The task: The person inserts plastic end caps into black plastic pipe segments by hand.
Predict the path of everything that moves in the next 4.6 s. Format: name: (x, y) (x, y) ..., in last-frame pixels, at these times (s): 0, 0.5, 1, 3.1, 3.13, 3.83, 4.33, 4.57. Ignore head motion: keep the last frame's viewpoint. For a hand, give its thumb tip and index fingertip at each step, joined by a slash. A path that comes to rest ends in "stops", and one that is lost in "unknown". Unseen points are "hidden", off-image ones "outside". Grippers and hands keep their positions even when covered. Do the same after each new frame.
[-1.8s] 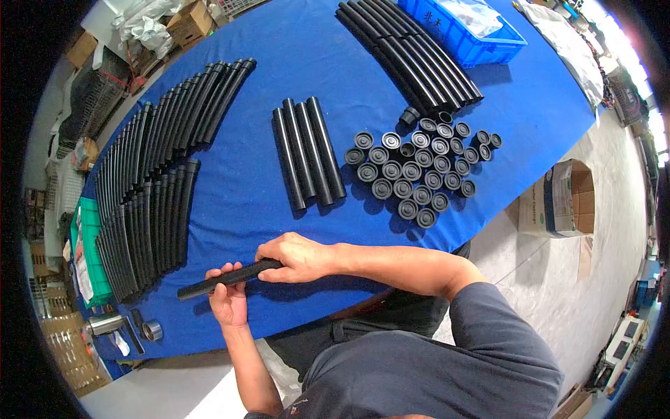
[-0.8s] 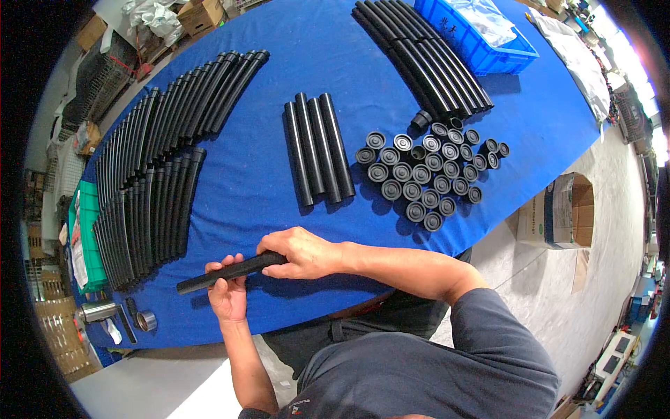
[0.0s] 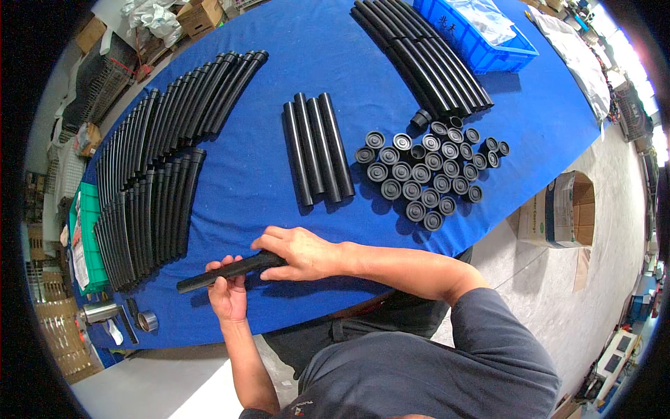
black plastic pipe with end cap: (230, 270) (230, 272) (230, 272) (233, 271) (232, 271) (234, 254) (233, 251) (238, 250)
left hand: (221, 284)/(214, 262) (222, 284)/(216, 262) (224, 285)/(218, 262) (230, 281)/(218, 259) (230, 282)/(218, 260) (247, 255)/(242, 240) (244, 250)/(239, 236) (244, 248)/(241, 235)
right hand: (269, 274)/(262, 255) (268, 274)/(260, 250) (273, 276)/(263, 255) (268, 268)/(265, 251) (267, 268)/(264, 251) (273, 247)/(276, 238) (273, 250)/(271, 228) (278, 249)/(275, 227)

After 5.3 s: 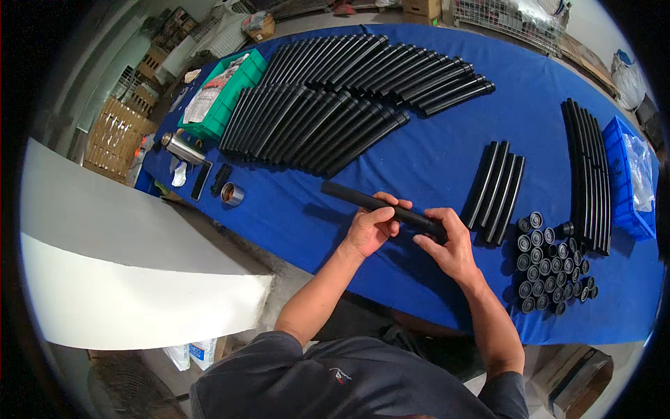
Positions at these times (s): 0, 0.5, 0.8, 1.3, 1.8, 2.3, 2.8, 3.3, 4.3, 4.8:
black plastic pipe with end cap: (385, 207) (385, 208) (389, 209) (394, 210) (397, 209) (378, 194) (340, 117) (355, 130) stops
left hand: (388, 208)/(391, 199) (393, 214)/(395, 203) (386, 211)/(388, 201) (385, 208)/(389, 201) (382, 233)/(382, 217) (355, 197)/(357, 183) (328, 129)/(323, 118) (326, 133)/(320, 121) (550, 209)/(559, 196) (557, 220)/(560, 206)
right hand: (420, 234)/(429, 217) (423, 234)/(429, 222) (415, 238)/(422, 222) (416, 237)/(422, 222) (425, 228)/(425, 219) (414, 233)/(424, 202) (414, 234)/(424, 203) (409, 234)/(415, 210) (401, 230)/(400, 212) (403, 234)/(401, 215)

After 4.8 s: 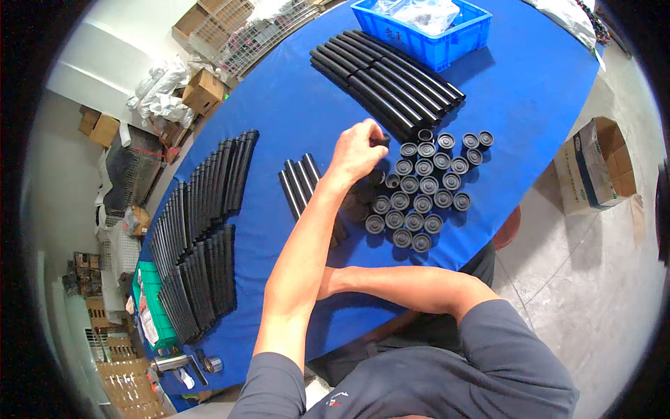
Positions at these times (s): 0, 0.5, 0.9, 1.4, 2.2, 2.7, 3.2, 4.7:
black plastic pipe: (288, 192) (288, 192) (288, 192) (290, 215) (282, 311) (285, 316) (284, 313) (282, 318)
black plastic end cap: (381, 140) (256, 220) (257, 223) stops
left hand: (384, 149)/(375, 137) (261, 223)/(252, 206) (274, 230)/(274, 210) (301, 220)/(282, 207) (284, 324)/(278, 308) (294, 327)/(282, 321) stops
right hand: (289, 301)/(281, 290) (294, 302)/(292, 289) (304, 316)/(309, 305) (306, 322)/(318, 309) (300, 313)/(272, 292) (303, 318)/(282, 310) (298, 319)/(284, 310) (303, 323)/(278, 317)

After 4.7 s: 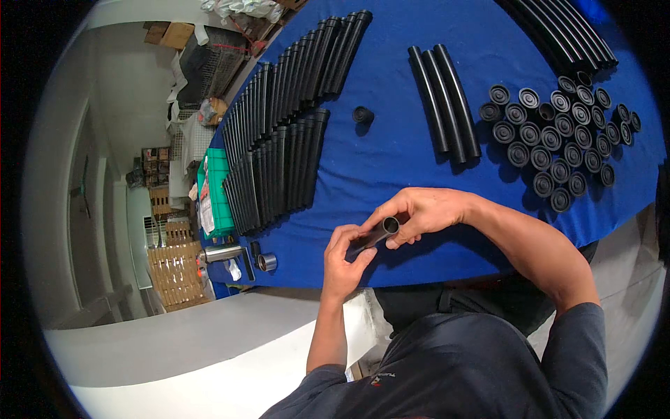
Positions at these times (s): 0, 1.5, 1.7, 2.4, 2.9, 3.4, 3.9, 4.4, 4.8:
black plastic pipe: (371, 239) (369, 230) (318, 197) (340, 174) (352, 237) (337, 222) (341, 215) stops
black plastic end cap: (363, 115) (363, 115) (363, 115) (363, 115) (383, 195) (401, 183) (406, 184) stops
left hand: (373, 248)/(364, 234) (356, 228)/(381, 218) (331, 189)/(343, 185) (348, 169)/(370, 169) (361, 243)/(380, 232) (353, 217)/(350, 201) (365, 205)/(361, 194) stops
right hand: (391, 248)/(361, 233) (393, 240)/(372, 216) (393, 202)/(377, 177) (391, 171)/(395, 140) (386, 207)/(378, 187) (397, 199)/(388, 182) (403, 199)/(396, 180) stops

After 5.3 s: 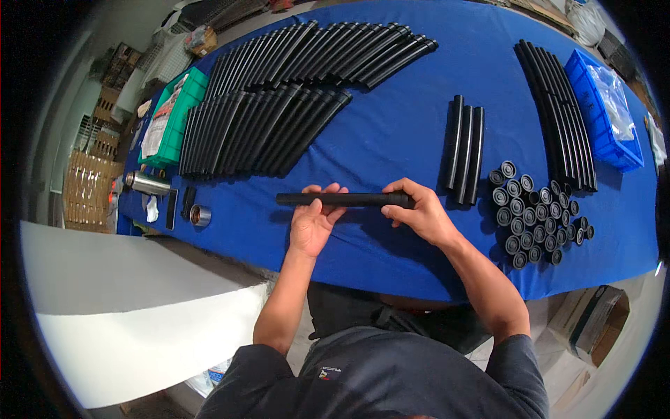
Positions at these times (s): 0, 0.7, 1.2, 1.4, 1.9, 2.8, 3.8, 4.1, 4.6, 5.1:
black plastic end cap: (403, 200) (395, 206) (391, 205) hidden hidden hidden hidden hidden (386, 215) (383, 212)
left hand: (316, 200)/(319, 184) (304, 207)/(306, 191) (299, 202)/(302, 187) (297, 202)/(302, 186) (305, 204)/(310, 189) (325, 203)/(323, 188) (331, 202)/(330, 191) (321, 206)/(321, 192) (309, 206)/(310, 191) (305, 206)/(306, 190)
right hand: (385, 208)/(385, 193) (379, 216)/(379, 197) (375, 214)/(375, 192) (373, 222)/(370, 198) (369, 227)/(368, 204) (378, 221)/(378, 198) (383, 225)/(381, 203) (374, 226)/(373, 201) (368, 224)/(369, 201) (366, 221)/(368, 202)

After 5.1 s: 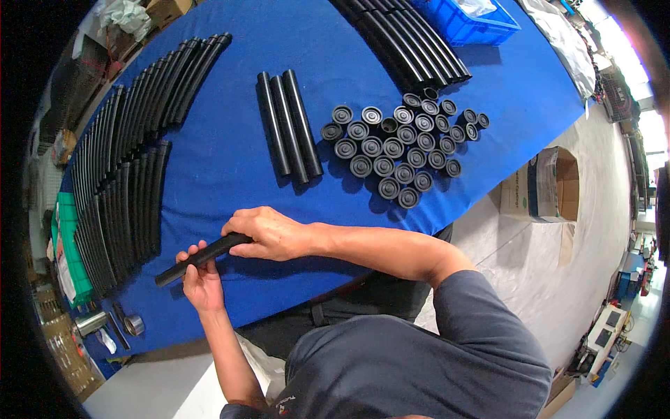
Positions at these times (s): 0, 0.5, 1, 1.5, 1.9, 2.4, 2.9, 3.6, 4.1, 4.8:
black plastic end cap: (243, 238) (244, 237) (244, 237) (245, 237) (244, 233) (245, 231) (245, 230) (252, 227) stops
left hand: (189, 270)/(182, 255) (191, 267)/(186, 250) (187, 262)/(185, 245) (189, 266)/(186, 250) (188, 265)/(188, 247) (192, 263)/(190, 244) (193, 263)/(190, 244) (196, 259)/(195, 242) (200, 256)/(198, 241) (191, 258)/(193, 241)
right hand: (235, 254)/(227, 235) (237, 250)/(230, 230) (238, 255)/(225, 237) (238, 253)/(227, 234) (237, 251)/(227, 233) (237, 253)/(227, 233) (237, 246)/(231, 231) (244, 250)/(236, 233) (244, 243)/(237, 226) (240, 244)/(234, 226)

